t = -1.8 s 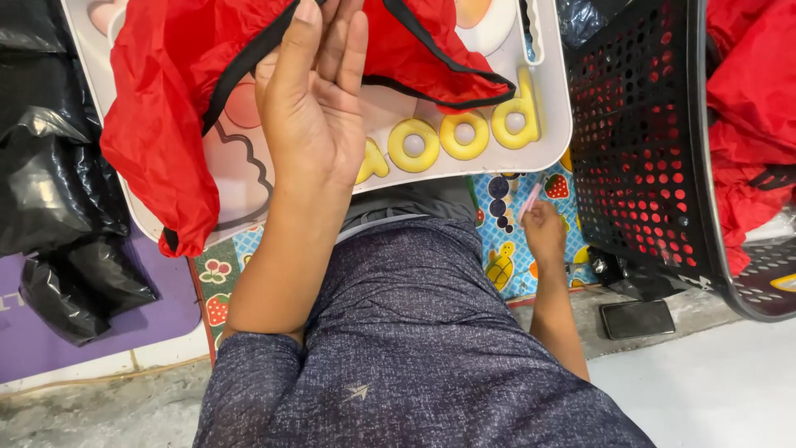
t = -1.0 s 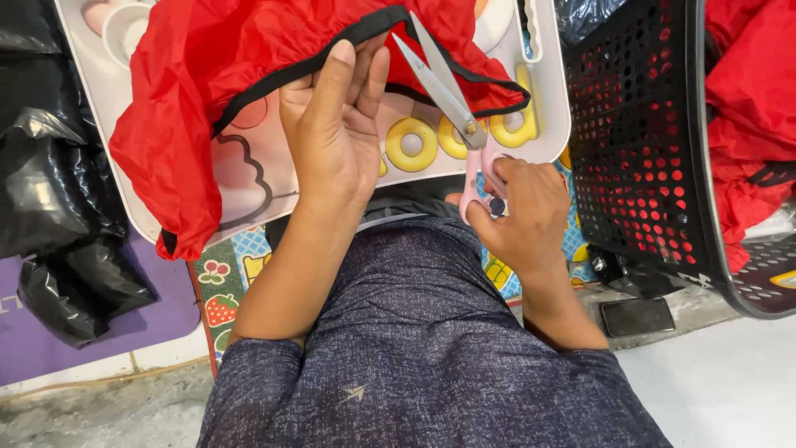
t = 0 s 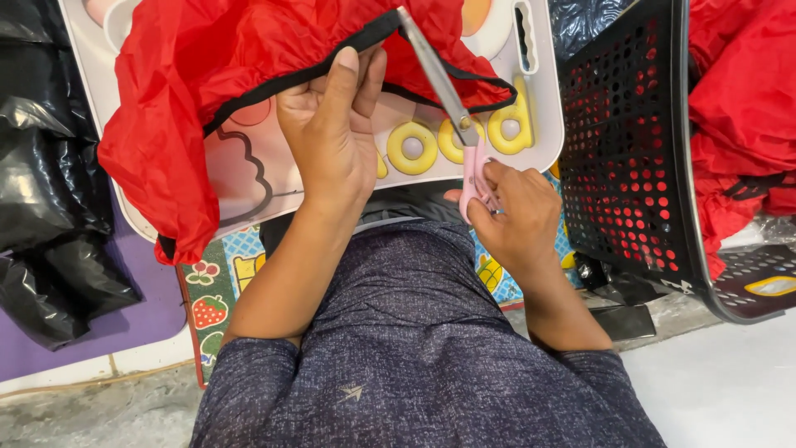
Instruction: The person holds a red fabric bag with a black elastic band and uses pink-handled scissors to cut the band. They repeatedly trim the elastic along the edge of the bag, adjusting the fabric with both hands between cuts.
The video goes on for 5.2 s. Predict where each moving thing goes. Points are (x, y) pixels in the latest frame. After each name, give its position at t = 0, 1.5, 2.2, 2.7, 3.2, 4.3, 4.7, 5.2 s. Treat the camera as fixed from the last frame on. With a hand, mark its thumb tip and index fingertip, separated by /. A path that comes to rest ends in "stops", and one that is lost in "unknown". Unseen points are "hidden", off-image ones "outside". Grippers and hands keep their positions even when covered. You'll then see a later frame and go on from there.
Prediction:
red fabric bag with black elastic trim: (274, 47) (276, 42) (282, 48) (291, 56) (333, 60) (298, 50) (316, 48) (315, 59)
pink-handled scissors: (463, 122) (627, 140) (502, 189) (491, 190) stops
left hand: (347, 62)/(335, 40) (319, 53)/(320, 40) (349, 74)/(324, 52) (344, 79)/(343, 76) (330, 100)/(356, 106) (204, 106)/(246, 96) (282, 106)/(251, 84) (318, 121)/(267, 92)
right hand: (471, 193)/(483, 170) (588, 184)/(602, 173) (486, 219)/(500, 219) (532, 204)/(530, 206) (389, 104)/(387, 97) (468, 43)/(467, 42) (360, 101)/(364, 84) (357, 96)/(357, 84)

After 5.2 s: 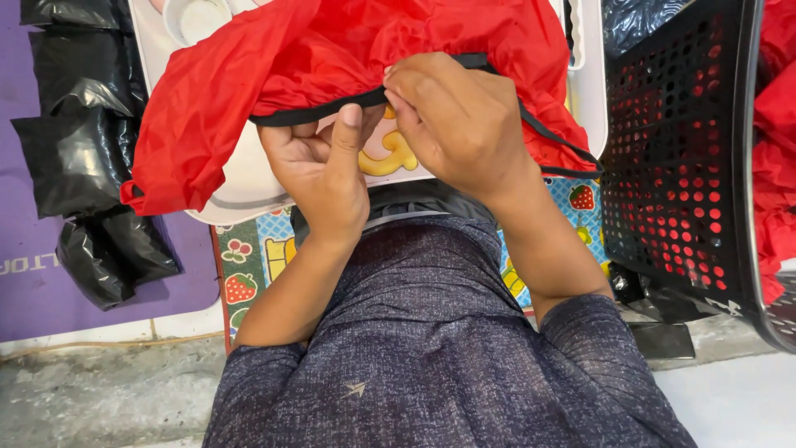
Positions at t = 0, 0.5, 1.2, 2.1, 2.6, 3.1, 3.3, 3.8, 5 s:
red fabric bag with black elastic trim: (354, 52) (354, 53) (356, 52) (363, 48) (368, 48) (369, 48) (385, 51) (381, 51) (426, 58)
left hand: (353, 115)/(305, 84) (342, 109)/(303, 83) (350, 112)/(310, 83) (358, 108)/(313, 85) (362, 112)/(313, 84) (355, 113)/(317, 84) (335, 106)/(325, 92) (282, 106)/(297, 93) (385, 114)/(377, 102)
right hand: (394, 92)/(394, 79) (412, 78)/(419, 67) (384, 96)/(382, 78) (382, 97)/(377, 80) (400, 84)/(395, 77) (406, 93)/(411, 76) (400, 140)/(398, 145) (460, 78)/(452, 81) (426, 101)/(405, 108)

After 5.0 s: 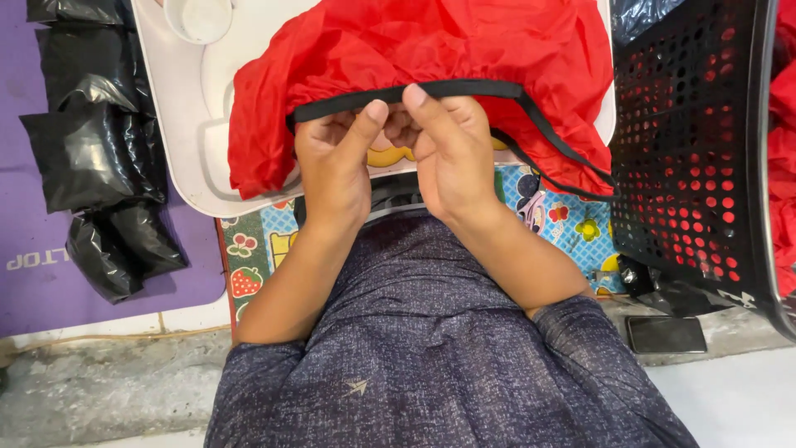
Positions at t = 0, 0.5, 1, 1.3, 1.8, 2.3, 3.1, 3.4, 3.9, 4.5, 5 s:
red fabric bag with black elastic trim: (417, 52) (409, 54) (404, 53) (403, 49) (409, 51) (362, 34) (346, 32) (376, 21) (341, 17) (364, 24) (367, 21)
left hand: (376, 112)/(369, 99) (375, 112)/(359, 102) (360, 111)/(349, 94) (354, 111)/(350, 83) (365, 111)/(373, 96) (246, 94)/(276, 96) (81, 74)/(126, 48) (107, 77)/(99, 23) (230, 73)/(174, 31) (255, 70)/(199, 38) (263, 91)/(228, 31)
right hand: (417, 97)/(396, 105) (421, 102)/(416, 109) (444, 90)/(444, 113) (453, 84)/(453, 113) (437, 89)/(423, 96) (475, 47)/(456, 50) outside outside (450, 18)/outside (538, 20)/(523, 3) (530, 21)/(521, 2)

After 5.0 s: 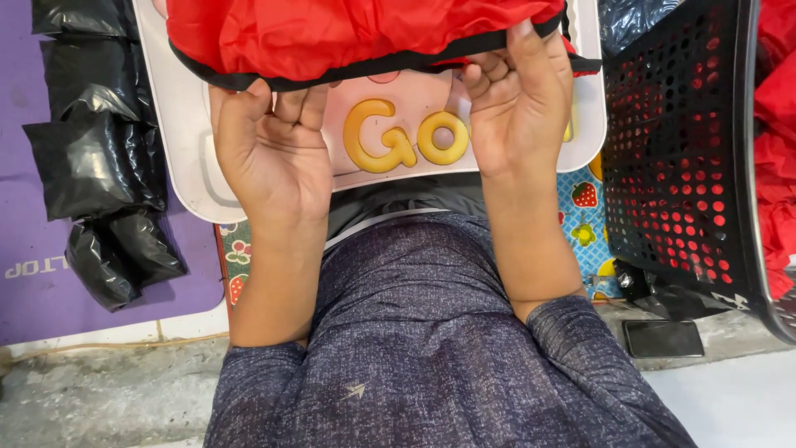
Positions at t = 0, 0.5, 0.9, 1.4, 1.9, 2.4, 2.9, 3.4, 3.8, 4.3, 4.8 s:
red fabric bag with black elastic trim: (367, 27) (366, 19) (360, 15) (381, 31) (381, 40) (390, 35) (392, 35) (396, 34) (399, 26) (385, 30) (391, 24)
left hand: (265, 96)/(231, 37) (183, 80)/(205, 50) (141, 81)/(163, 53) (278, 93)/(312, 59) (356, 106)/(330, 60) (331, 93)/(331, 70) (352, 106)/(344, 75) (371, 106)/(352, 86) (375, 102)/(353, 86) (372, 98)/(349, 74) (378, 92)/(353, 64)
right hand: (526, 27)/(517, 9) (564, 19)/outside (572, 12)/outside (516, 30)/(498, 11) (455, 77)/(461, 36) (480, 67)/(455, 131) (412, 103)/(417, 80) (406, 95)/(405, 78) (409, 86)/(401, 75) (412, 87)/(409, 75) (418, 73)/(414, 63)

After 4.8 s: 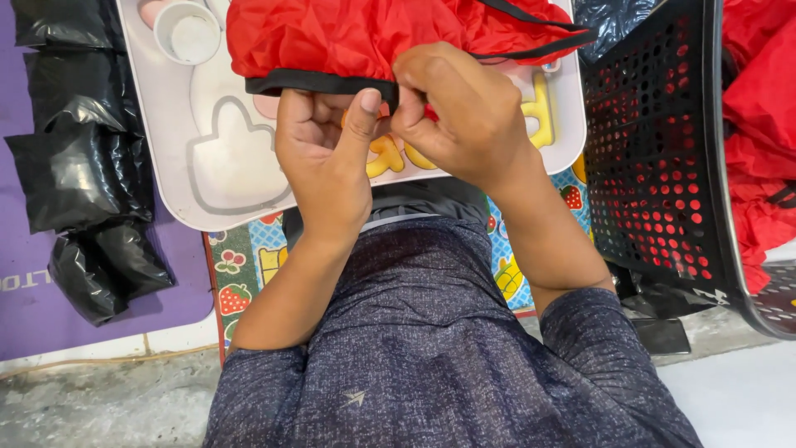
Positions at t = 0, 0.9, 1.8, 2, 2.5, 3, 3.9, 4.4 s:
red fabric bag with black elastic trim: (383, 35) (375, 40) (385, 41) (396, 39) (407, 34) (404, 25) (418, 20) (406, 22)
left hand: (372, 100)/(346, 74) (332, 87)/(326, 61) (354, 100)/(332, 56) (364, 110)/(349, 62) (369, 99)/(365, 76) (389, 106)/(376, 87) (368, 70)/(365, 60) (363, 69)/(352, 47)
right hand: (410, 81)/(406, 72) (648, 199)/(648, 200) (513, 168)/(533, 160) (417, 129)/(424, 110) (414, 105)/(421, 90) (419, 85)/(420, 73) (624, 188)/(629, 184) (517, 230)/(531, 227)

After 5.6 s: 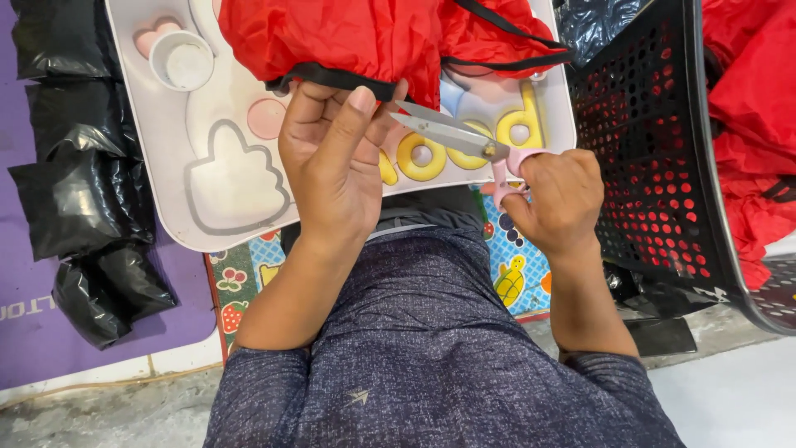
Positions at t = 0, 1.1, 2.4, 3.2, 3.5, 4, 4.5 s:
red fabric bag with black elastic trim: (379, 37) (372, 35) (372, 34) (391, 29) (369, 44) (311, 53) (326, 66)
pink-handled scissors: (488, 149) (484, 127) (471, 127) (673, 141) (542, 206) (520, 201) hidden
left hand: (358, 99)/(350, 80) (346, 102)/(341, 87) (346, 101)/(338, 86) outside outside (381, 100)/(346, 55) (408, 127)/(403, 103)
right hand: (507, 178)/(518, 167) (528, 142)/(538, 130) (506, 145)/(527, 126) (628, 170)/(635, 171) (530, 218)/(540, 223) (515, 225)/(524, 228) (451, 174)/(443, 156)

